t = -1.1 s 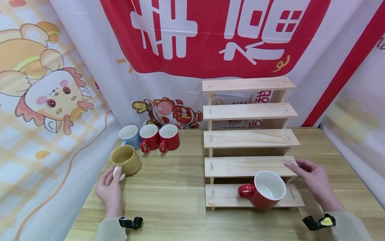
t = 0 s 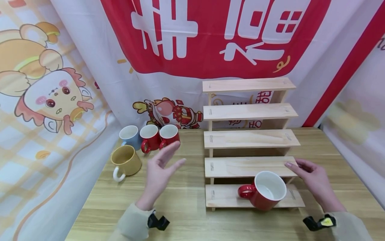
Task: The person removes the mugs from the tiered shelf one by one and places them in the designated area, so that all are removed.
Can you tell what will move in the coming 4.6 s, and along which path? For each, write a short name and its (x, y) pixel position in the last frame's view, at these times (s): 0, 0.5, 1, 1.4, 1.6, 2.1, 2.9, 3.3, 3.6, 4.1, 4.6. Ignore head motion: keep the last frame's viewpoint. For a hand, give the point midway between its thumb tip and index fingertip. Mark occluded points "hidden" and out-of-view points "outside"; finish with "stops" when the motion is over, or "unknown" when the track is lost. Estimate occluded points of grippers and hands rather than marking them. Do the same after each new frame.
red mug with white interior: (266, 191) (266, 191) (266, 191) (266, 191) (267, 191) (267, 191) (265, 189) (245, 178) (223, 171) (187, 162) (156, 160)
left hand: (178, 150) (223, 174) (243, 191) (247, 192) (248, 189) (248, 189) (243, 187) (223, 180) (203, 175) (169, 170) (143, 169)

